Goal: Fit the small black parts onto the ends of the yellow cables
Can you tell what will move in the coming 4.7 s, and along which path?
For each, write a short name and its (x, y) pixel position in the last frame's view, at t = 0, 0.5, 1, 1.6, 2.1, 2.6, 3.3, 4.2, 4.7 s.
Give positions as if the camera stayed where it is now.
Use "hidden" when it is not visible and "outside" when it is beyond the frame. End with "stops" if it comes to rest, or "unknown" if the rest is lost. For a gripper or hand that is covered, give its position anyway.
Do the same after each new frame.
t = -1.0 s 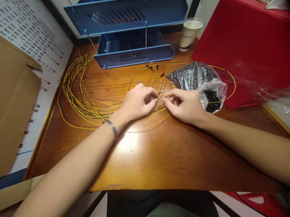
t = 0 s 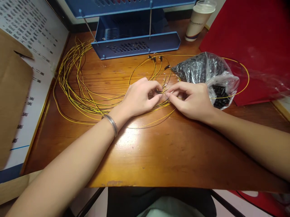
single thin yellow cable: (249, 77) (251, 76) (251, 77) (253, 77) (253, 76) (254, 77) (251, 75) (249, 73) (245, 73)

